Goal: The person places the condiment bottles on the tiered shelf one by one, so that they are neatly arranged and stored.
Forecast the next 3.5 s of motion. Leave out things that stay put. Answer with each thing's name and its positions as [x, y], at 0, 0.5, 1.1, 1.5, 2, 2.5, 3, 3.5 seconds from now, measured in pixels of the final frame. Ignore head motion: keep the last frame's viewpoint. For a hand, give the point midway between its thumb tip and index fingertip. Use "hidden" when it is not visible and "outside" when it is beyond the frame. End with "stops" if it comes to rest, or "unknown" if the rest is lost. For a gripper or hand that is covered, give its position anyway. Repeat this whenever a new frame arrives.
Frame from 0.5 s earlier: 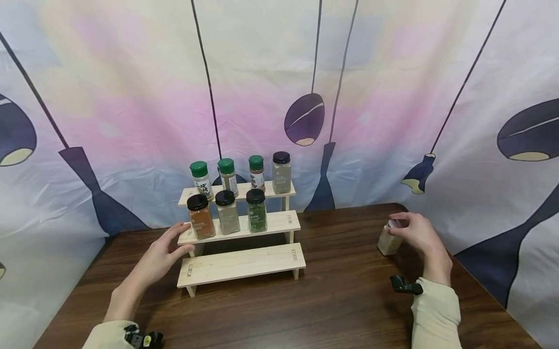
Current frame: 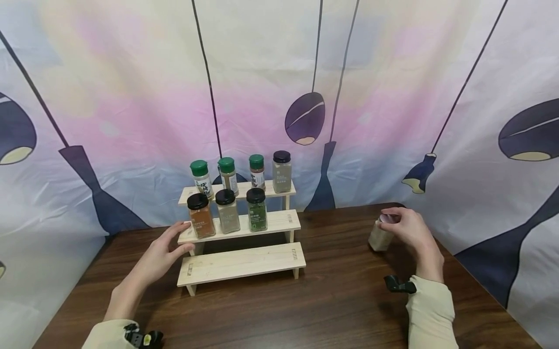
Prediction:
silver-lidded glass jar of beige spice: [381, 234] [359, 226] [334, 219] [322, 214] [303, 206] [286, 208] stops
right hand: [373, 218] [352, 211] [325, 204] [310, 198] [289, 190] [269, 192] stops

